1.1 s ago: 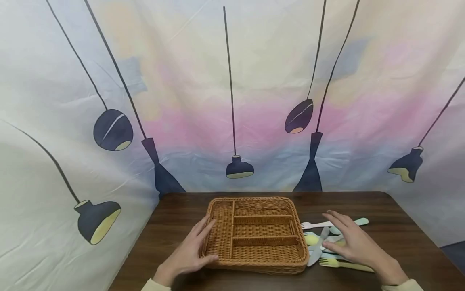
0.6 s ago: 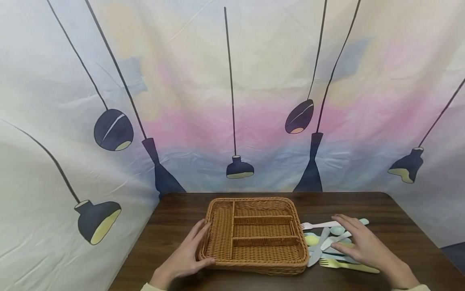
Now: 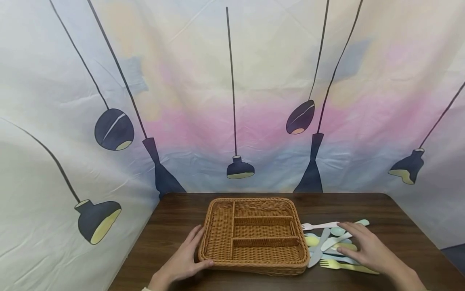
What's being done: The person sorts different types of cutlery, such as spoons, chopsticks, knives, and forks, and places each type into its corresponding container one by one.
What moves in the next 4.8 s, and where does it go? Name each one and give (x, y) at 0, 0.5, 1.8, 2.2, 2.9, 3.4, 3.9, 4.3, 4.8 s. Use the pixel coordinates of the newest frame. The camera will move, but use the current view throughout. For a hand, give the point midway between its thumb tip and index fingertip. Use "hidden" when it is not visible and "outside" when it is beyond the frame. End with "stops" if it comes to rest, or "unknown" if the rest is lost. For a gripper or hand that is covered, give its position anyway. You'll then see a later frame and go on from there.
cream-white plastic knife: (336, 240) (336, 240) (336, 241) (336, 243) (336, 241) (337, 237) (334, 227) (323, 221) (307, 215)
right hand: (332, 238) (332, 243) (332, 243) (332, 245) (334, 243) (334, 239) (331, 230) (319, 223) (302, 218)

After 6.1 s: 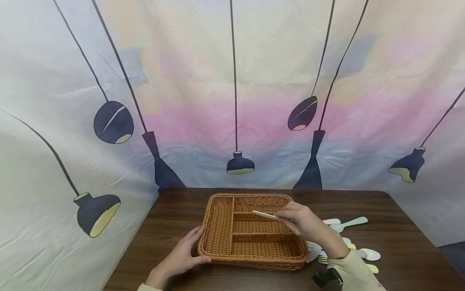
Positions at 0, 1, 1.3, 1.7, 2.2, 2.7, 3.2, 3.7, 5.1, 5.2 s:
cream-white plastic knife: (278, 217) (261, 249) stops
gray plastic knife: (316, 248) (316, 248) (316, 248) (316, 248) (316, 248) (316, 248) (317, 244) (318, 244) (325, 242) (325, 242)
right hand: (271, 220) (270, 224) (278, 222) (290, 219) (301, 219) (307, 226) (308, 233) (310, 236) (320, 242) (320, 242)

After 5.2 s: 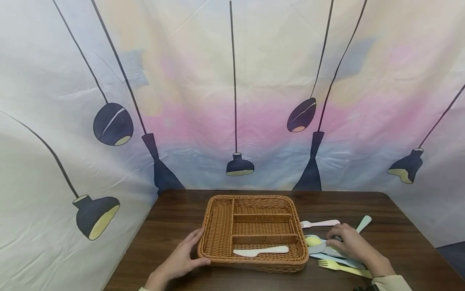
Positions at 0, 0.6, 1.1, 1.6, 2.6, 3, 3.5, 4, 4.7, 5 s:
gray plastic knife: (325, 243) (328, 242) (329, 241) (330, 240) (335, 233) (327, 225) (317, 222) (306, 223) (289, 222) (283, 223)
right hand: (320, 243) (321, 244) (322, 243) (324, 242) (331, 236) (325, 230) (315, 226) (305, 225) (289, 226) (283, 226)

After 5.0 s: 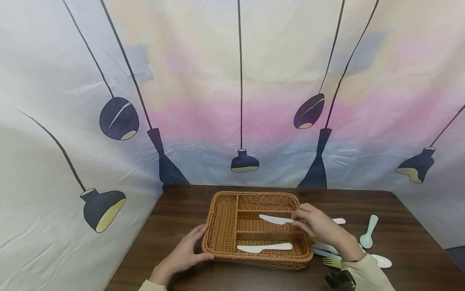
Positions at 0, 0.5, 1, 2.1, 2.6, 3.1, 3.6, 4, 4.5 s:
gray plastic knife: (287, 221) (279, 221) (274, 223) (266, 251) stops
right hand: (287, 224) (280, 225) (275, 228) (271, 233) (292, 224) (311, 226) (322, 234) (326, 242) (331, 249)

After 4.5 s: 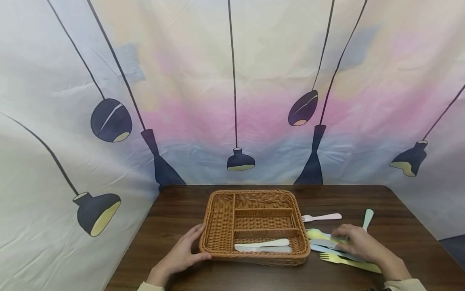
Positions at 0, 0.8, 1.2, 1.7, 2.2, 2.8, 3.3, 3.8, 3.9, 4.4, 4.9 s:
pale blue plastic knife: (331, 245) (334, 245) (334, 244) (335, 240) (333, 233) (325, 221) (314, 216) (304, 213) (303, 213) (293, 218) (287, 221)
right hand: (328, 245) (328, 248) (329, 248) (329, 244) (326, 235) (318, 223) (308, 219) (297, 215) (296, 216) (286, 220) (278, 224)

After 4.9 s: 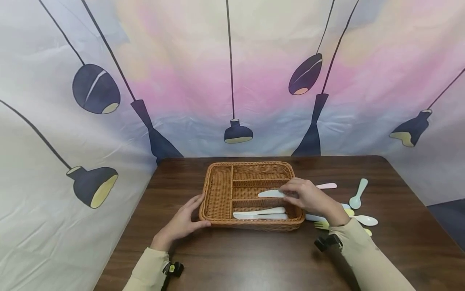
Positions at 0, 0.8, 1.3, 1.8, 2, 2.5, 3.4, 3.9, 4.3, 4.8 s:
pale blue plastic knife: (284, 194) (279, 199) (274, 202) (269, 204) (270, 204) (269, 213) stops
right hand: (275, 197) (270, 201) (264, 203) (260, 205) (260, 205) (266, 202) (295, 197) (306, 198) (312, 200) (317, 201)

